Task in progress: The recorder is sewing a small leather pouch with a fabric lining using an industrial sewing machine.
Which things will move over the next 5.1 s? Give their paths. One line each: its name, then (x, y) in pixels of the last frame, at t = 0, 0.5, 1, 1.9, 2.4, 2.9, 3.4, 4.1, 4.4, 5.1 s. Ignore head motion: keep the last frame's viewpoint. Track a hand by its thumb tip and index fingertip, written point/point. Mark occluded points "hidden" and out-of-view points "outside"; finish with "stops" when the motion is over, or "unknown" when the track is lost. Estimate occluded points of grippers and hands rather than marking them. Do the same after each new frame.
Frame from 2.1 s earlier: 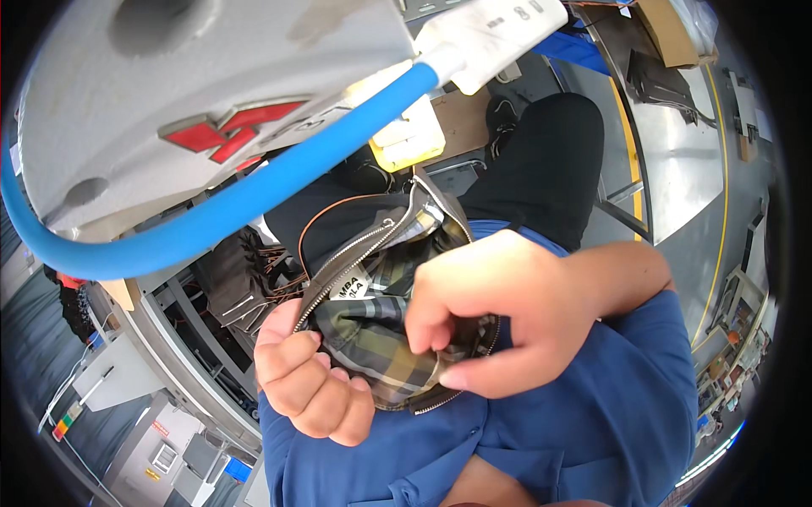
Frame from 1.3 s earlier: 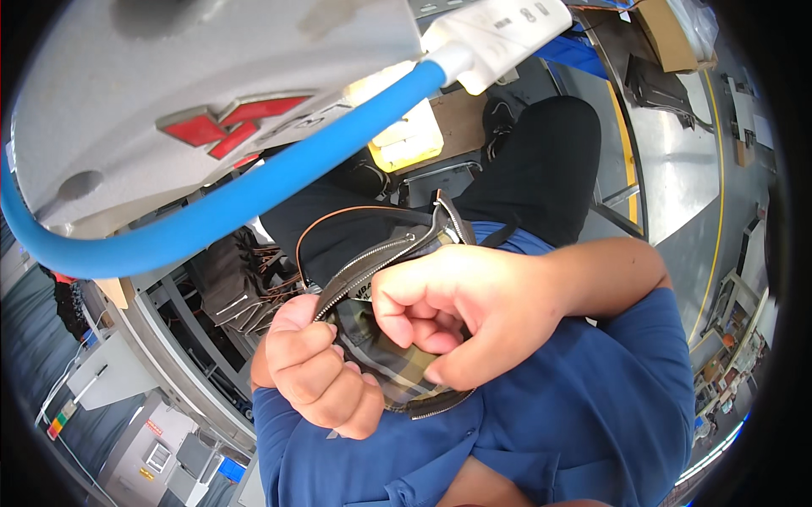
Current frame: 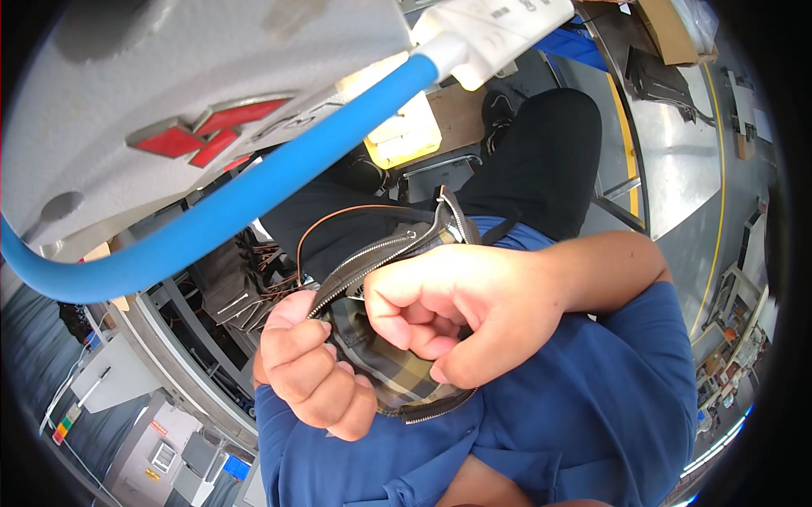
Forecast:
dark brown leather zip pouch with plaid lining: (369, 327) (383, 291) (390, 289) (394, 293) (394, 289) (396, 288) (399, 283) (390, 282) (389, 279) (391, 269)
left hand: (387, 365)/(367, 380) (368, 340)/(344, 347) (377, 329)/(358, 353) (381, 342)/(358, 353) (377, 337)/(355, 351) (383, 340)/(351, 347) (388, 336)/(367, 342) (391, 336)/(382, 314) (390, 331)/(377, 304) (377, 314)/(356, 295)
right hand: (436, 382)/(405, 351) (446, 330)/(438, 295) (447, 333)/(436, 305) (446, 339)/(443, 320) (445, 337)/(444, 317) (449, 331)/(446, 315) (453, 333)/(463, 307) (451, 329)/(441, 300) (453, 335)/(441, 302) (455, 325)/(438, 280)

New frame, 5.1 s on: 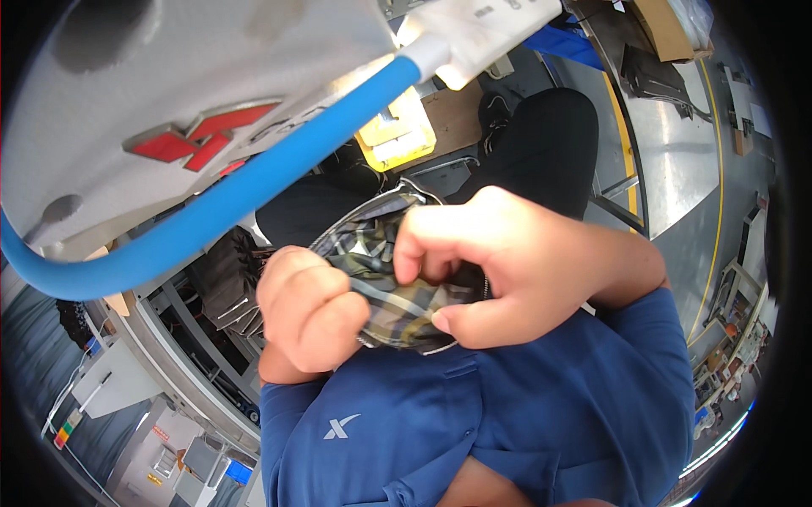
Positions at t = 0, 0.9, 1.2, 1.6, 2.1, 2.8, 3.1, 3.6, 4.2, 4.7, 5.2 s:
dark brown leather zip pouch with plaid lining: (387, 270) (677, 238) (665, 129) (610, 180) (538, 199) (530, 201) (536, 234) (504, 266) (433, 223) (421, 146) (403, 145)
left hand: (374, 315)/(352, 297) (668, 199)/(682, 186) (624, 89)/(637, 62) (497, 153)/(550, 118) (483, 228)/(505, 129) (496, 294)/(506, 133) (483, 323)/(527, 194) (437, 277)/(442, 264) (392, 187)/(383, 201) (368, 102)/(373, 122) (342, 108)/(343, 90)
right hand: (451, 324)/(434, 280) (722, 156)/(703, 72) (660, 233)/(717, 140) (637, 244)/(674, 150) (610, 273)/(630, 256) (593, 245)/(609, 221) (653, 147)/(653, 144) (518, 237)/(532, 218) (466, 182)/(494, 188) (449, 93)/(454, 98) (421, 71)/(404, 60)

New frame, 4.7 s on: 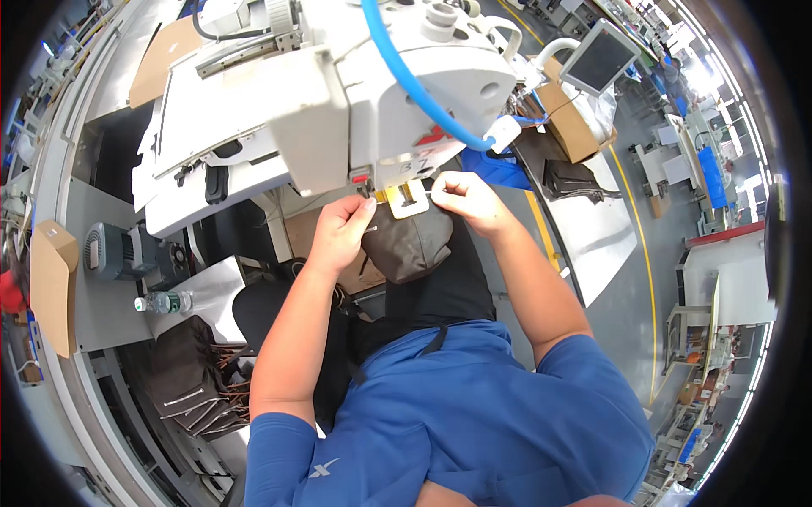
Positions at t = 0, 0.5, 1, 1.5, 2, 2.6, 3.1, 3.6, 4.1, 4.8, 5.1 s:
dark brown leather zip pouch with plaid lining: (407, 240) (395, 238) (395, 257) (386, 310) (371, 321) (422, 315) (425, 335) (420, 338) (423, 337) stops
dark leather tab with metal ring: (484, 63) (484, 63) (484, 63) (484, 63) (479, 62) (461, 226) (398, 275) (405, 287) (420, 293) (430, 316) (435, 315)
left hand: (370, 202)/(370, 220) (345, 206)/(348, 192) (319, 214)/(310, 193) (366, 302)/(349, 304) (363, 309)/(355, 307) (415, 293)/(416, 256) (401, 294)/(397, 298) (410, 305)/(396, 314) (423, 316)/(410, 317) (435, 341)/(417, 338) (434, 345)/(419, 339)
right hand: (431, 198)/(434, 203) (417, 179)/(405, 171) (408, 189)/(389, 179) (442, 196)/(442, 195) (479, 56)/(484, 62) (459, 206)/(461, 220) (422, 286)/(414, 274) (441, 295)/(444, 293) (454, 288)/(454, 277) (476, 234)/(489, 240) (452, 303)/(445, 294)

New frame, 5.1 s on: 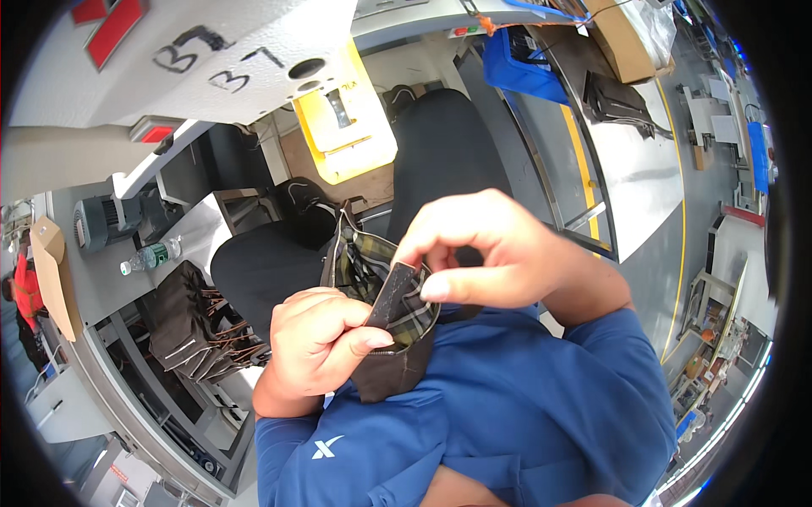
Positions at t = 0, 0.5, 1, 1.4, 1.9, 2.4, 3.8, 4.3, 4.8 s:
dark brown leather zip pouch with plaid lining: (391, 321) (384, 306) (320, 243) (324, 250) (329, 246) (327, 247) (327, 247) (333, 250) (351, 258)
dark leather tab with metal ring: (387, 308) (388, 314) (381, 308) (380, 306) (377, 296) (373, 293) (373, 297) (390, 306) (392, 319)
left hand: (396, 336)/(378, 323) (400, 344)/(380, 325) (362, 314)/(374, 298) (364, 309)/(371, 287) (366, 301)/(372, 285) (362, 293)/(366, 281) (360, 295)/(365, 283) (374, 309)/(386, 298) (395, 324)/(402, 310)
right hand: (426, 281)/(418, 264) (457, 186)/(486, 197) (440, 321)/(426, 300) (415, 324)/(419, 307) (419, 300)/(443, 272) (450, 230)/(448, 219) (453, 236)/(469, 233) (392, 304)/(395, 284) (396, 304)/(370, 249)

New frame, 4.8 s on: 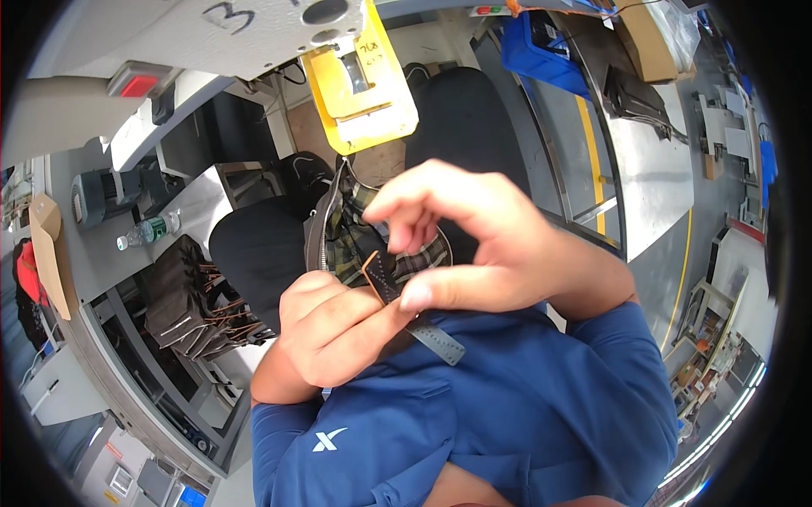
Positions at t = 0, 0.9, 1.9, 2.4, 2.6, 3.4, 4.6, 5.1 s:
dark brown leather zip pouch with plaid lining: (358, 238) (339, 235) (329, 237) (337, 237) (374, 259) (396, 346) (370, 242) (370, 242)
dark leather tab with metal ring: (406, 313) (402, 314) (411, 350) (407, 350) (399, 324) (387, 256) hidden (355, 81)
left hand: (401, 312)/(411, 298) (395, 311)/(402, 301) (370, 309)/(384, 337) (379, 312)/(383, 335) (407, 304)/(400, 296) (377, 275)/(375, 289) (378, 171)/(350, 123) (387, 161)/(362, 98)
right hand: (406, 292)/(380, 229) (397, 294)/(386, 272) (428, 348)/(411, 329) (443, 296)/(446, 277) (410, 304)/(387, 257) (363, 245)/(359, 248) outside (361, 31)/(361, 19)

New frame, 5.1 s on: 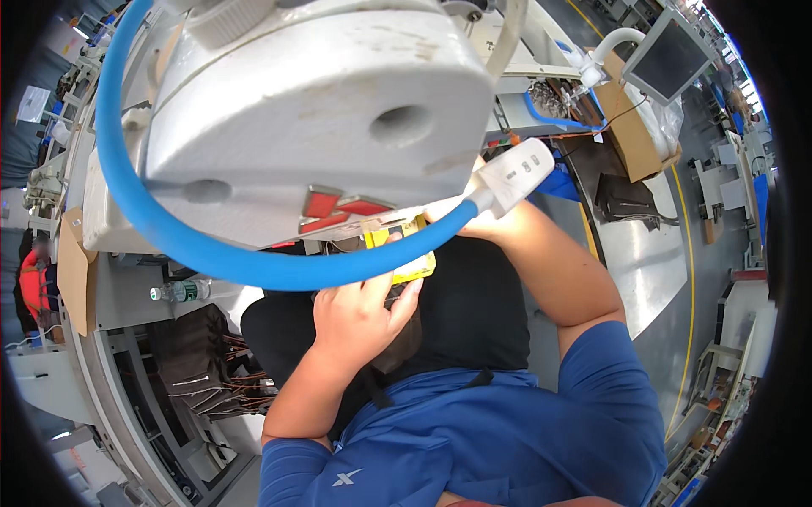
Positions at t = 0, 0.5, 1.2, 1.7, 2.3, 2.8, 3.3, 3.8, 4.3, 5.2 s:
dark brown leather zip pouch with plaid lining: (398, 342) (398, 342) (398, 342) (398, 342) (398, 342) (398, 342) (400, 352) (419, 392) (408, 374) (395, 359)
dark leather tab with metal ring: (396, 236) hidden hidden (397, 183) (397, 183) (397, 183) (397, 183) hidden hidden hidden
left hand: (409, 283)/(396, 238) (416, 285)/(400, 234) (365, 315)/(348, 268) (340, 302)/(304, 208) (328, 328)/(309, 243) (356, 320)/(353, 255) (343, 323)/(335, 281) (393, 373)/(394, 385) (388, 368)/(413, 357) (373, 395)/(402, 340)
right hand: (402, 198)/(402, 187) (413, 208)/(419, 195) (460, 204)/(464, 201) (423, 239)/(428, 243) (429, 249)/(425, 228) (412, 245)/(385, 230) (410, 348)/(404, 330) (425, 359)/(417, 343) (433, 342)/(434, 335) (448, 321)/(452, 313)

